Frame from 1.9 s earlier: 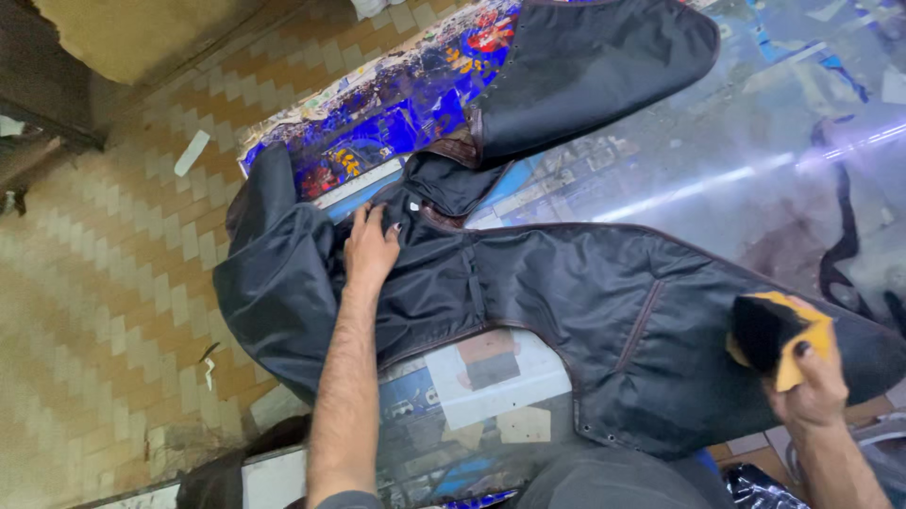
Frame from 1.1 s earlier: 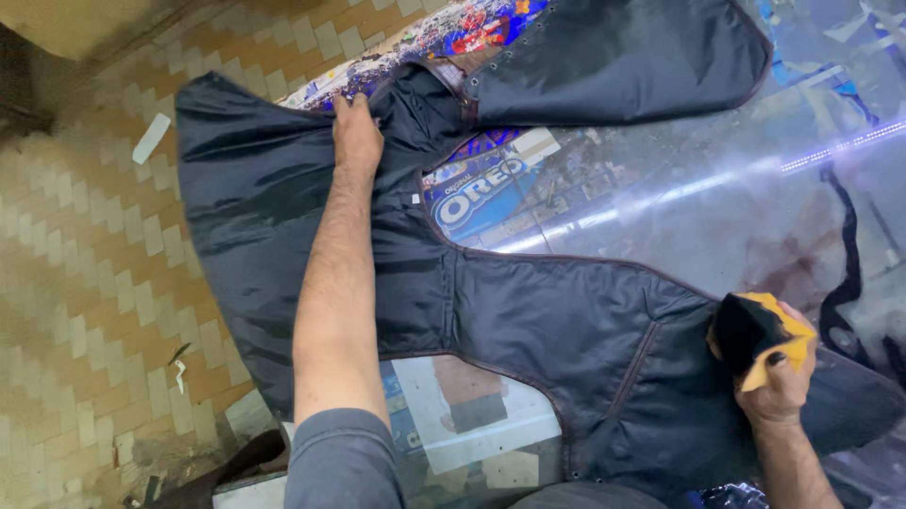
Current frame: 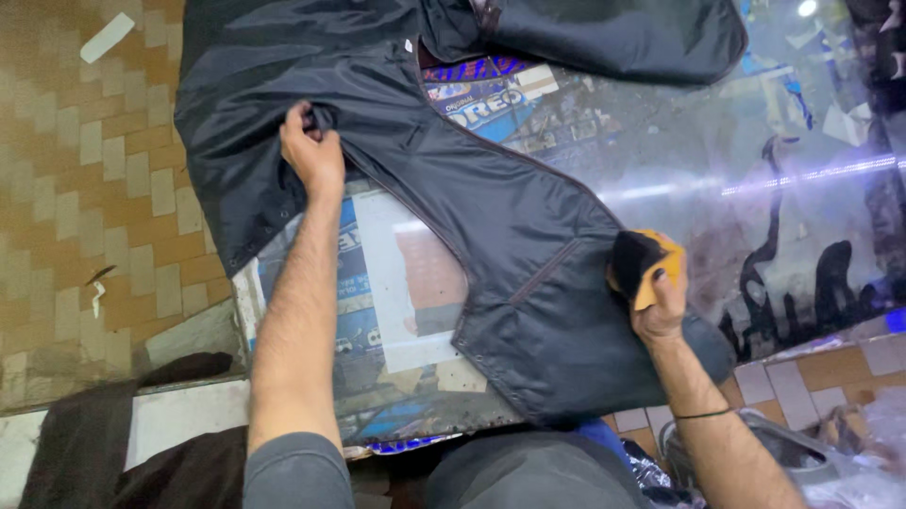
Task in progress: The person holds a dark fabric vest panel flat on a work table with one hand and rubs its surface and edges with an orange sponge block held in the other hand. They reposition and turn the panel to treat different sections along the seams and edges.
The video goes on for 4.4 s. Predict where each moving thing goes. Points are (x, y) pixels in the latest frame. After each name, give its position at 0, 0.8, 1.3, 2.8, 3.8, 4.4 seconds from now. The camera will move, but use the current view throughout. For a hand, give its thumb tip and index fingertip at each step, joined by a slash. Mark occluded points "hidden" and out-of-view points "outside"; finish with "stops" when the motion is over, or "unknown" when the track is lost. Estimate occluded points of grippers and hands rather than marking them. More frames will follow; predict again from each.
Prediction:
dark vest with brown trim: (460, 184) (474, 191) (472, 187) (492, 123) stops
orange sponge with black stain: (647, 266) (569, 171) (783, 264) outside outside outside
left hand: (328, 123)/(303, 88) (553, 323)/(554, 281) (523, 295)/(530, 275) (514, 229)/(499, 191) (517, 224)/(502, 188) (493, 221)/(474, 205)
right hand: (659, 272)/(655, 234) (582, 169)/(572, 138) (815, 275)/(793, 237) outside outside outside

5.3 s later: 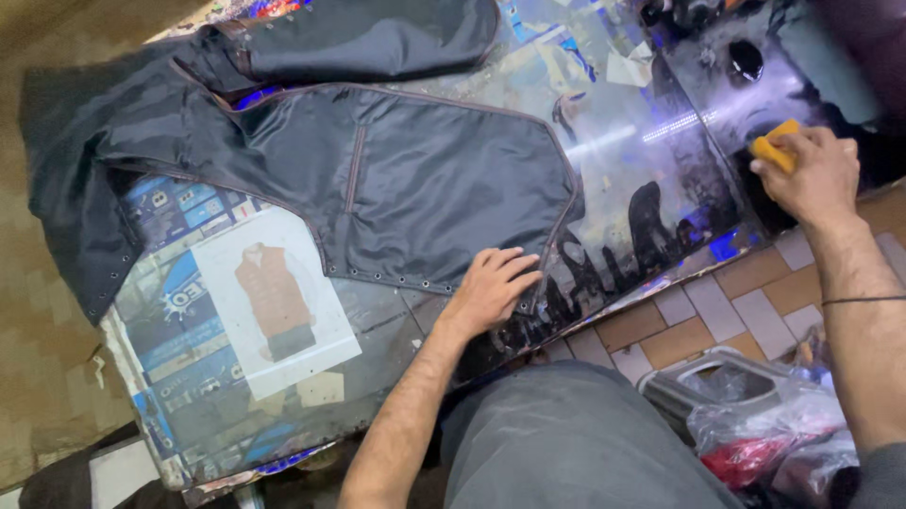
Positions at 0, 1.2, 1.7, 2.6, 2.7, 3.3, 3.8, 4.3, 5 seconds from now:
dark vest with brown trim: (311, 148) (333, 160) (332, 159) (326, 160) (325, 161) (326, 163) (329, 163) (342, 173) (344, 172)
orange sponge with black stain: (776, 146) (591, 287) (597, 266) (569, 263) (566, 278) (627, 163) (602, 182) (590, 112) (576, 131)
left hand: (514, 289)/(536, 268) (526, 311)/(530, 294) (525, 312)/(526, 297) (524, 265)/(532, 242) (522, 268)/(531, 244) (528, 259)/(533, 241) (555, 218)/(557, 196) (557, 218)/(558, 198) (544, 185)/(543, 158)
right hand: (749, 164)/(771, 146) (576, 311)/(564, 288) (579, 286)/(573, 265) (575, 282)/(554, 258) (575, 289)/(551, 270) (615, 184)/(616, 161) (625, 200)/(589, 191) (590, 141)/(576, 122) (597, 151)/(568, 144)

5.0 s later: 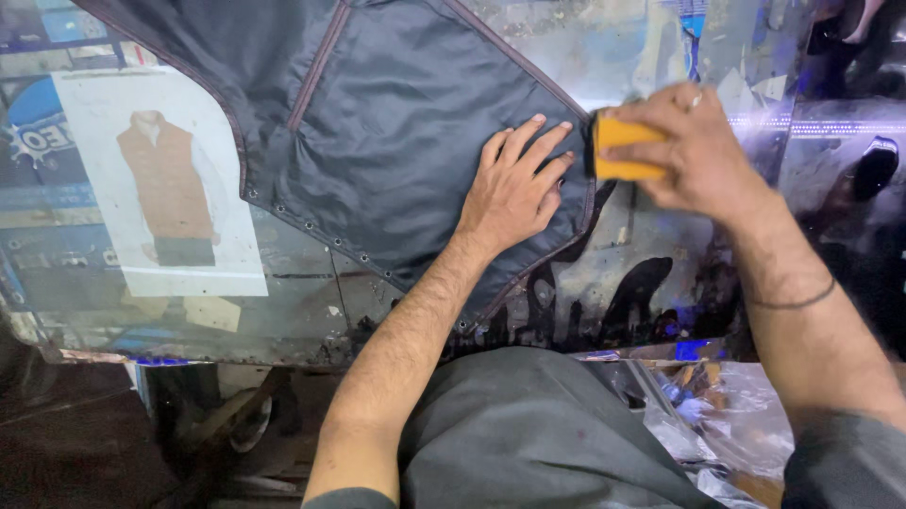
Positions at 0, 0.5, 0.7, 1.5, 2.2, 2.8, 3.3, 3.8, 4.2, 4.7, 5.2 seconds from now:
dark vest with brown trim: (304, 57) (292, 46) (283, 38) (293, 61) (275, 38) outside (257, 7) (262, 8) (266, 9) (265, 32) (269, 39)
orange sponge with black stain: (626, 146) (622, 136) (602, 273) (563, 264) (644, 200) (654, 184) (613, 152) (643, 178) (596, 219) (637, 256) (607, 268)
left hand: (553, 190)/(569, 158) (543, 186)/(564, 157) (540, 184)/(564, 157) (470, 239)/(500, 209) (476, 239)/(499, 209) (519, 223)/(513, 182) (509, 233)/(484, 190) (523, 234)/(500, 190) (537, 241)/(534, 193) (489, 309)/(503, 268) (471, 281)/(465, 227)
right hand: (634, 180)/(607, 159) (625, 177)/(603, 147) (620, 306)/(585, 282) (546, 285)/(546, 259) (618, 216)/(629, 194) (635, 195)/(663, 165) (588, 181)/(604, 144) (607, 202)/(633, 169) (587, 240)/(591, 212) (614, 264)/(645, 247) (575, 277)/(604, 266)

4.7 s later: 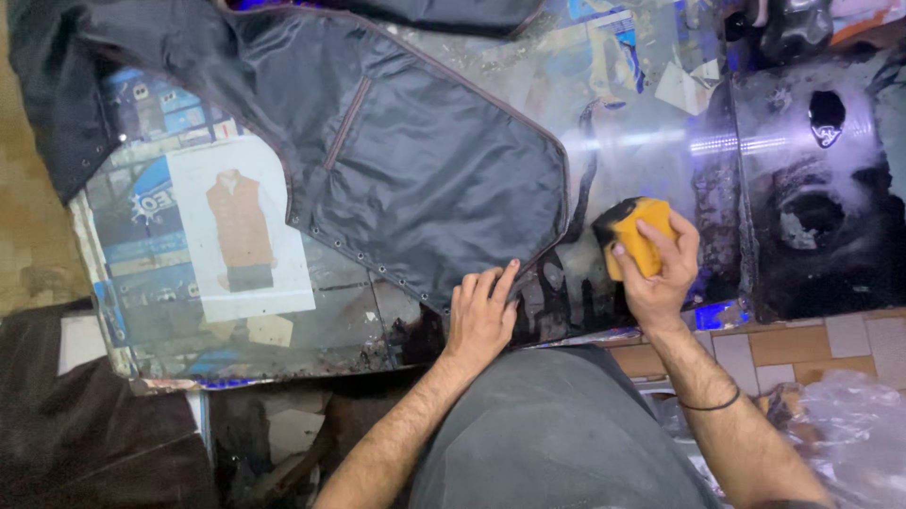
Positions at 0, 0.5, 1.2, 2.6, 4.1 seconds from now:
dark vest with brown trim: (311, 96) (315, 104) (332, 120) (326, 105) (217, 206)
orange sponge with black stain: (636, 236) (609, 249) (608, 258) (559, 290) (410, 16)
left hand: (510, 307)/(514, 261) (490, 285)/(477, 234) (486, 317)/(492, 274) (471, 326)/(456, 296) (158, 180)/(129, 178)
right hand: (618, 249)/(640, 225) (584, 266)/(604, 245) (583, 263)/(599, 246) (547, 304)/(548, 285) (419, 26)/outside

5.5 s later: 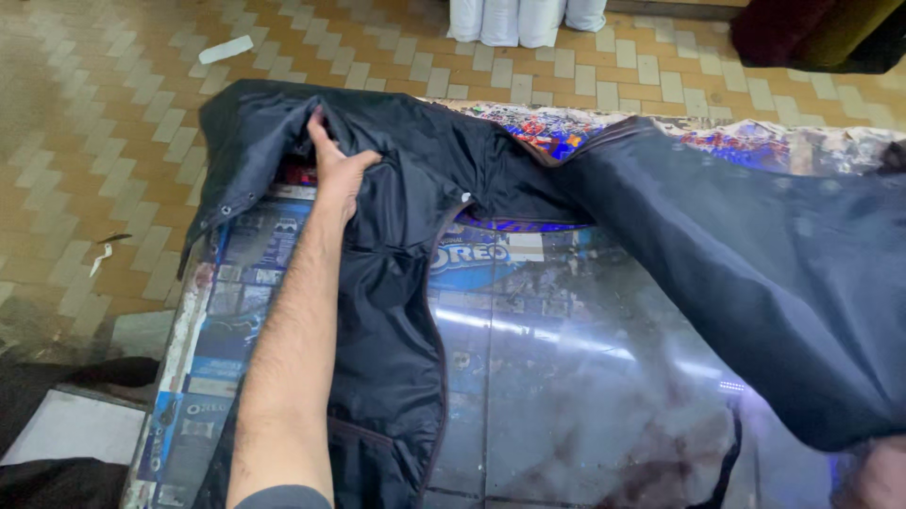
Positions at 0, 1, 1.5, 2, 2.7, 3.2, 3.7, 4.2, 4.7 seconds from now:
dark vest with brown trim: (385, 290) (415, 379) (421, 414) (445, 361) (463, 351) (498, 363) (477, 310) (482, 311) (466, 350)
orange sponge with black stain: hidden (765, 46) (548, 384) (626, 315) (738, 482) (729, 468) (722, 456) (726, 458) outside
left hand: (379, 157)/(322, 104) (408, 247)/(377, 210) (453, 325)/(444, 287) (493, 231)/(483, 199) (504, 234)/(525, 220) (507, 293)/(510, 251) (369, 336)/(350, 324) (375, 346)/(383, 308) (387, 496)/(410, 462)
right hand: (889, 421)/(855, 378) (806, 42)/outside (560, 408)/(546, 342) (631, 343)/(628, 287) (739, 507)/(753, 473) (734, 490)/(755, 447) (727, 476)/(737, 437) (732, 470)/(738, 429) outside/(645, 478)

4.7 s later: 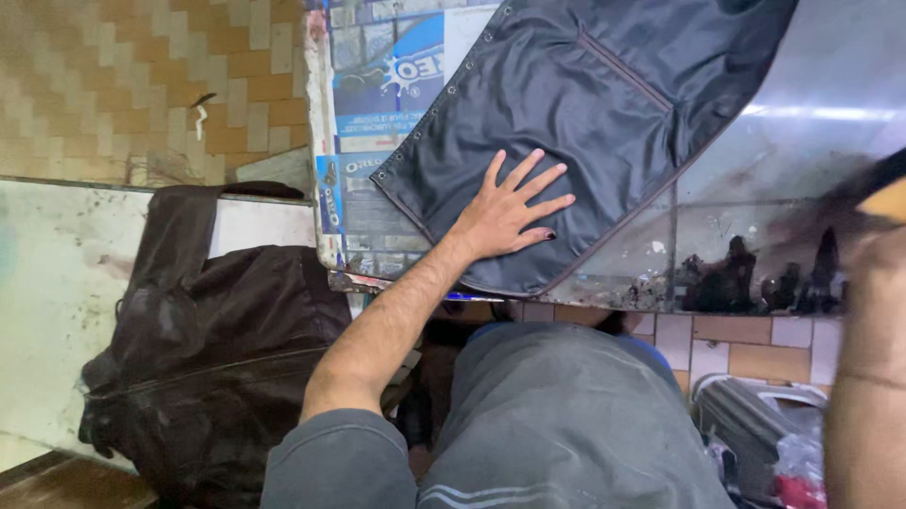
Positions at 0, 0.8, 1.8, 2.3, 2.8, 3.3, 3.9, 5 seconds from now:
dark vest with brown trim: (637, 57) (645, 65) (638, 69) (658, 49) (665, 29) (625, 67) (601, 49) (587, 82)
orange sponge with black stain: (885, 191) (616, 278) (565, 307) (657, 223) (763, 130) (834, 134) outside outside
left hand: (549, 238)/(572, 201) (550, 266)/(572, 254) (542, 267)/(562, 255) (536, 267)/(553, 257) (579, 280)/(581, 243) (542, 302)/(558, 274) (697, 49)/(724, 2) (684, 83)/(688, 47)
right hand: (823, 214)/(894, 160) (622, 292)/(613, 266) (569, 315)/(562, 292) (653, 234)/(648, 208) (719, 169)/(727, 133) (831, 136)/(872, 95) outside (750, 20)/outside

